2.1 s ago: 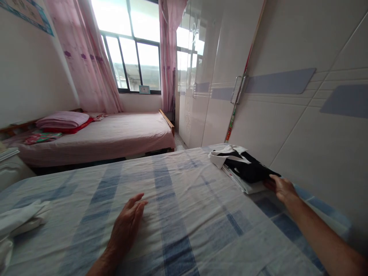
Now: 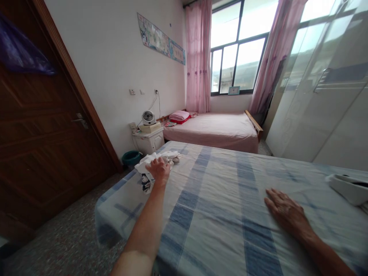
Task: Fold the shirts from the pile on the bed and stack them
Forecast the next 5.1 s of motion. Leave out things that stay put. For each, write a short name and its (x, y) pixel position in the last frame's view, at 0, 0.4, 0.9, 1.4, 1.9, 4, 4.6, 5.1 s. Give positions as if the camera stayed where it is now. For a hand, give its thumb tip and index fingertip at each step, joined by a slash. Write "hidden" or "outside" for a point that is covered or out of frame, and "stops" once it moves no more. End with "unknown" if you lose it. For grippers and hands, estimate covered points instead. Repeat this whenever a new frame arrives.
white shirt with bow print: (149, 165) (153, 165) (248, 199) (236, 195) (241, 196) (253, 195) (263, 197) (262, 223)
left hand: (166, 162)/(163, 160) (161, 153)/(162, 151) (227, 165)/(227, 167) (208, 166)/(211, 166) (223, 175)/(225, 176) (218, 184)/(218, 180) (202, 180)/(199, 184) (212, 181)/(214, 179)
right hand: (268, 200)/(267, 192) (268, 199)/(266, 191) (277, 194)/(271, 193) (265, 196)/(260, 190) (266, 194)/(263, 191) (332, 198)/(333, 195) unknown

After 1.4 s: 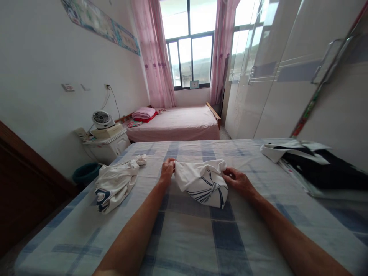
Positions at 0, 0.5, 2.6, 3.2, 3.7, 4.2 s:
white shirt with bow print: (201, 182) (205, 182) (215, 178) (218, 178) (222, 200) (214, 203)
left hand: (174, 161)/(177, 161) (189, 167)/(191, 167) (186, 177)/(186, 172) (165, 179)/(163, 184) (180, 176)/(182, 172) (167, 172)/(171, 173)
right hand: (224, 176)/(220, 171) (224, 174)/(222, 171) (263, 163)/(264, 161) unknown

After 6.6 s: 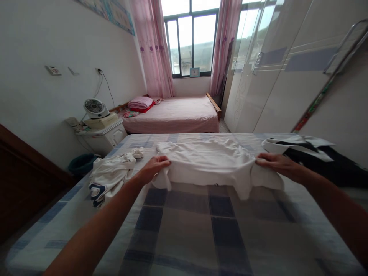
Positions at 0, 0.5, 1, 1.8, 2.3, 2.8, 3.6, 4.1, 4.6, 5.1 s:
white shirt with bow print: (208, 163) (209, 160) (209, 161) (207, 161) (206, 160) (206, 130) (209, 170) (208, 175) (204, 179) (202, 178)
left hand: (172, 163)/(170, 166) (164, 174)/(163, 161) (161, 176)/(163, 173) (154, 173)/(157, 169) (148, 163)/(148, 163) (154, 108)/(156, 110) (152, 172)/(152, 166) (145, 181)/(148, 176) (140, 189)/(143, 187) (153, 177)/(158, 177)
right hand: (255, 162)/(257, 168) (262, 172)/(261, 165) (264, 173)/(260, 167) (264, 174)/(261, 167) (271, 169)/(268, 161) (281, 112)/(281, 106) (278, 185)/(273, 176) (292, 197)/(286, 189) (295, 204)/(290, 199) (245, 176)/(240, 166)

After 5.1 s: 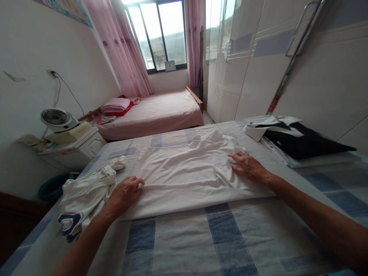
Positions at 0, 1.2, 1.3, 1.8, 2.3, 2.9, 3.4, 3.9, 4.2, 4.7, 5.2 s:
white shirt with bow print: (193, 176) (191, 173) (192, 171) (189, 175) (192, 176) (191, 172) (193, 178) (191, 178) (193, 179) (200, 177) (200, 179)
left hand: (139, 189)/(145, 186) (145, 177)/(147, 167) (159, 183)/(164, 172) (141, 188)/(141, 178) (148, 152)/(154, 146) (141, 146)/(140, 148) (132, 178)/(135, 177) (145, 174)/(150, 167) (149, 177)/(148, 167) (172, 167)/(174, 161) (209, 157)/(208, 153)
right hand: (233, 165)/(227, 156) (227, 160)/(226, 146) (218, 172)/(212, 159) (236, 170)/(233, 160) (217, 132)/(213, 129) (225, 127)/(222, 126) (245, 162)/(243, 161) (230, 158)/(223, 151) (229, 162)/(228, 153) (245, 150)/(246, 155) (240, 157)/(239, 152)

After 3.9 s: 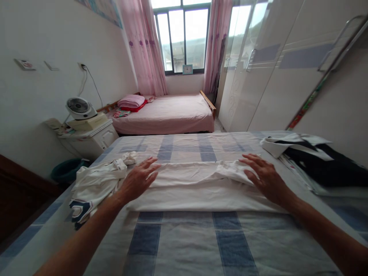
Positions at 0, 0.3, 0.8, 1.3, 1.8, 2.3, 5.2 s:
white shirt with bow print: (201, 186) (202, 187) (209, 185) (210, 189) (210, 187) (207, 186) (203, 184)
left hand: (155, 173)/(161, 167) (157, 177)/(157, 167) (184, 171)/(186, 165) (222, 167)/(221, 163) (229, 174)/(227, 168) (225, 170)/(225, 166) (167, 170)/(172, 171)
right hand: (247, 172)/(239, 163) (243, 175)/(242, 166) (264, 165)/(263, 171) (257, 172)/(255, 166) (256, 177)/(251, 168) (261, 170)/(255, 162) (243, 164)/(245, 163)

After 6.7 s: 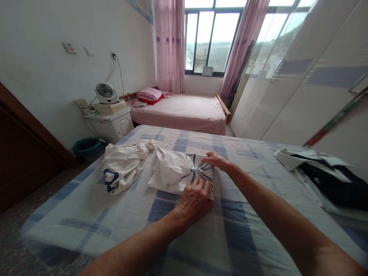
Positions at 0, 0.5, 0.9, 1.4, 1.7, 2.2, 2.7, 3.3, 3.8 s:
white shirt with bow print: (181, 172) (213, 154) (233, 127) (223, 170) stops
left hand: (211, 200)/(209, 183) (194, 159)/(200, 155) (216, 117)/(224, 112) (198, 165)/(199, 164) (204, 149)/(201, 152) (202, 147)/(203, 147) (209, 146)/(207, 146) (208, 145)/(208, 142) (213, 174)/(210, 163)
right hand: (201, 161)/(205, 161) (227, 127)/(229, 126) (263, 112)/(265, 112) (255, 178)/(253, 176) (240, 157)/(240, 155) (234, 151)/(232, 152) (238, 148)/(239, 145) (235, 147)/(233, 141) (227, 165)/(228, 158)

